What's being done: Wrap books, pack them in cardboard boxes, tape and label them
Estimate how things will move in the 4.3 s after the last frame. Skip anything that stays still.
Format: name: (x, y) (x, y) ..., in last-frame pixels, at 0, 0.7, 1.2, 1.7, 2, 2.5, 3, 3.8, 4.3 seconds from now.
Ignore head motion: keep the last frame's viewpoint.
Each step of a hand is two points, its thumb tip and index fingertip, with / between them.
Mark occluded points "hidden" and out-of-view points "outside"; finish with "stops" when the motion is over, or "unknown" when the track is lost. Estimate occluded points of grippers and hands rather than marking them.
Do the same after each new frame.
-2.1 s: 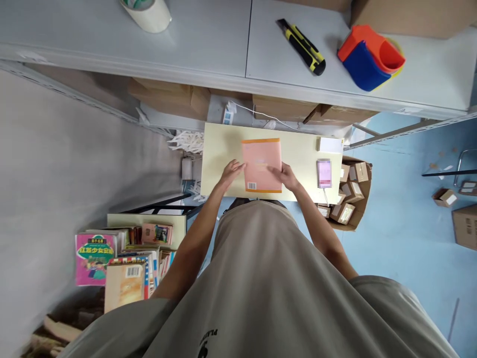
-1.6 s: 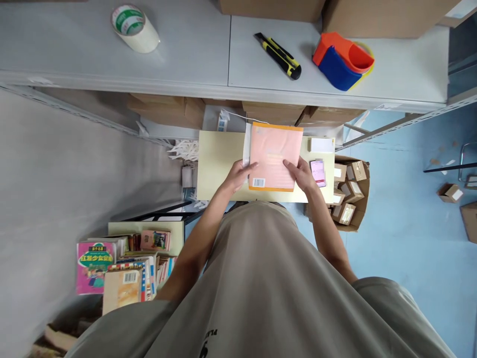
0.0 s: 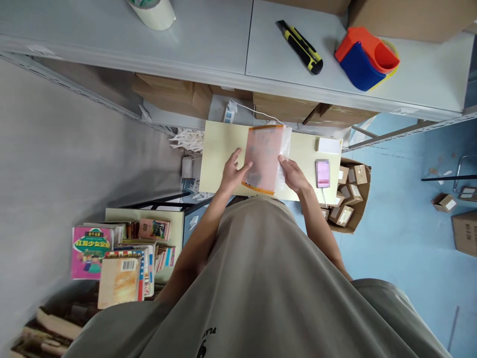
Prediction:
pink book in clear plastic sleeve: (265, 159) (229, 153) (225, 145) stops
left hand: (256, 162)/(249, 152) (230, 159)/(227, 160) unknown
right hand: (279, 156)/(269, 163) (227, 152)/(225, 156) (230, 151)/(235, 147) (220, 154)/(236, 147) (202, 167)/(214, 150) (165, 253)/(163, 225) outside outside outside

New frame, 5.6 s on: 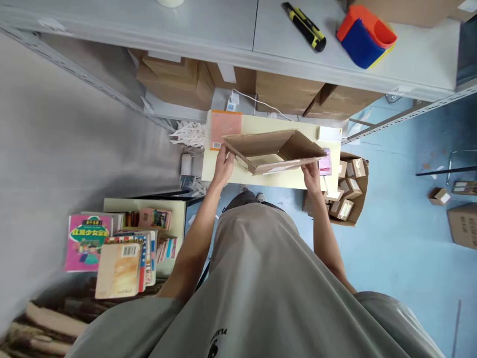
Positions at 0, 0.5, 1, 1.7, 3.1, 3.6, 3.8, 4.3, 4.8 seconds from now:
left hand: (236, 148)/(237, 145) (237, 156)/(240, 149) (245, 150)/(248, 148) (262, 138)/(258, 139) (258, 144)/(258, 133) (260, 148)/(259, 143) (259, 146)/(259, 142) (258, 142)/(258, 138) (256, 145)/(253, 143)
right hand: (301, 164)/(301, 155) (306, 157)/(302, 153) (301, 147)/(291, 152) (305, 136)/(302, 140) (307, 146)/(309, 136) (308, 148)/(303, 144) (308, 149)/(302, 145) (310, 142)/(304, 146) (307, 142)/(308, 144)

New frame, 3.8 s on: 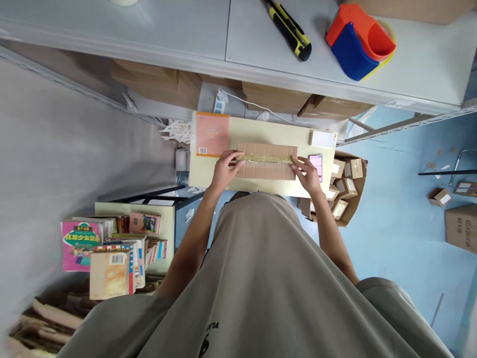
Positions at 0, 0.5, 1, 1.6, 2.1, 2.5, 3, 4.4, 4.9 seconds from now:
cardboard box with white label: (267, 161) (266, 160) (266, 162) (265, 161) (263, 157) (263, 157) (263, 157) (273, 157) (283, 160)
orange and blue tape dispenser: (360, 42) (360, 42) (360, 42) (360, 42) (354, 39) (313, 123) (265, 157) (236, 174) (257, 169)
left hand: (243, 160)/(243, 155) (241, 156)/(241, 151) (240, 158)/(237, 155) (245, 144)/(245, 135) (321, 83)/(333, 71) (289, 154)/(283, 149) (250, 167)/(251, 163) (222, 167)/(225, 170) (223, 157)/(223, 164)
right hand: (292, 166)/(289, 157) (295, 159)/(291, 159) (292, 158)/(296, 157) (302, 152)/(301, 149) (351, 36)/(352, 50) (307, 140)/(306, 136) (260, 173)/(268, 166) (223, 179)/(255, 175) (239, 177)/(277, 179)

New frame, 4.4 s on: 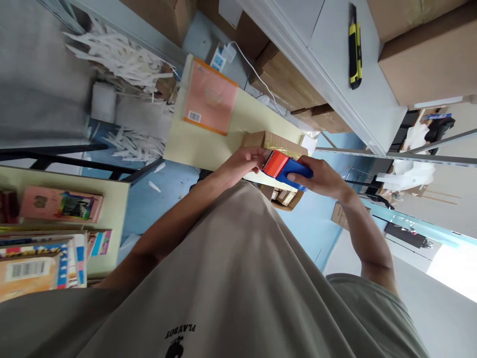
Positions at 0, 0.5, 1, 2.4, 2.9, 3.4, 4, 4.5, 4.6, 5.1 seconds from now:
cardboard box with white label: (267, 149) (272, 153) (265, 149) (272, 153) (273, 154) (264, 154) (256, 150) (247, 150) stops
orange and blue tape dispenser: (286, 170) (318, 173) (297, 161) (291, 167) (306, 167) (297, 166) (303, 170) (312, 167) (313, 167) (309, 166)
left hand: (271, 159)/(267, 161) (255, 145)/(248, 150) (257, 142)/(249, 150) (271, 167)/(272, 158) (267, 168)/(266, 153) (265, 162)/(260, 153) (255, 152)/(251, 150) (245, 151)/(242, 150) (243, 151)/(240, 149) (245, 150)/(244, 144)
right hand: (283, 175)/(294, 173) (304, 177)/(324, 183) (287, 162)/(308, 170) (280, 169)/(297, 170) (295, 168)/(308, 170) (291, 167)/(298, 163) (301, 171)/(302, 168) unknown

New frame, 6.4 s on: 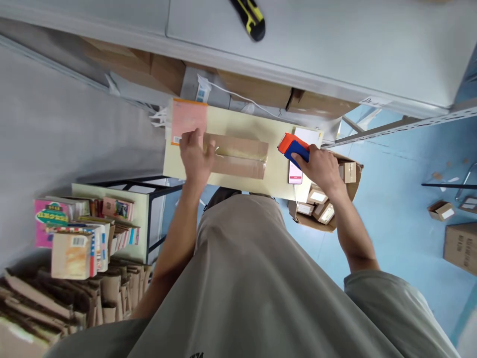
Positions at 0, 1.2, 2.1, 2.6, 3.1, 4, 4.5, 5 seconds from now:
pink book in clear plastic sleeve: (189, 119) (189, 119) (189, 119) (189, 119) (189, 119) (189, 119) (192, 127) (182, 129)
cardboard box with white label: (236, 156) (236, 157) (241, 129) (241, 146) (237, 136) (223, 142) stops
orange and blue tape dispenser: (296, 150) (338, 32) stops
left hand: (220, 140)/(210, 131) (214, 155)/(208, 151) (204, 156)/(209, 155) (211, 150)/(216, 146) (191, 131)/(205, 133) (175, 135)/(180, 136) (176, 130)/(174, 132) (168, 132)/(169, 131)
right hand: (294, 154)/(305, 155) (241, 183)/(246, 171) (261, 170)/(266, 168) (267, 162)/(268, 160) (271, 150)/(272, 147) (280, 71)/(259, 49) unknown

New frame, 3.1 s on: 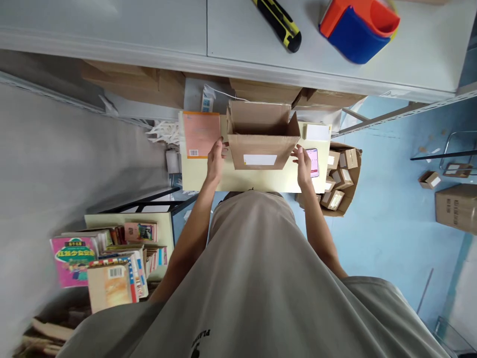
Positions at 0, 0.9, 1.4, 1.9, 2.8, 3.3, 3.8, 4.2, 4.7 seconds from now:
pink book in clear plastic sleeve: (202, 134) (202, 134) (205, 136) (198, 140) (275, 129) (280, 151) (272, 159) (270, 161) (263, 158)
cardboard box with white label: (262, 139) (256, 146) (256, 146) (256, 146) (269, 156) (271, 147) (267, 154) stops
left hand: (217, 140)/(226, 140) (194, 147)/(197, 147) (188, 141)/(187, 144) (182, 145)/(183, 144) (249, 121)/(249, 117) (254, 139)/(262, 139) (258, 147)/(264, 147) (256, 152)/(264, 151) (237, 157)/(233, 143)
right hand: (298, 148)/(292, 145) (325, 75)/(298, 57) unknown

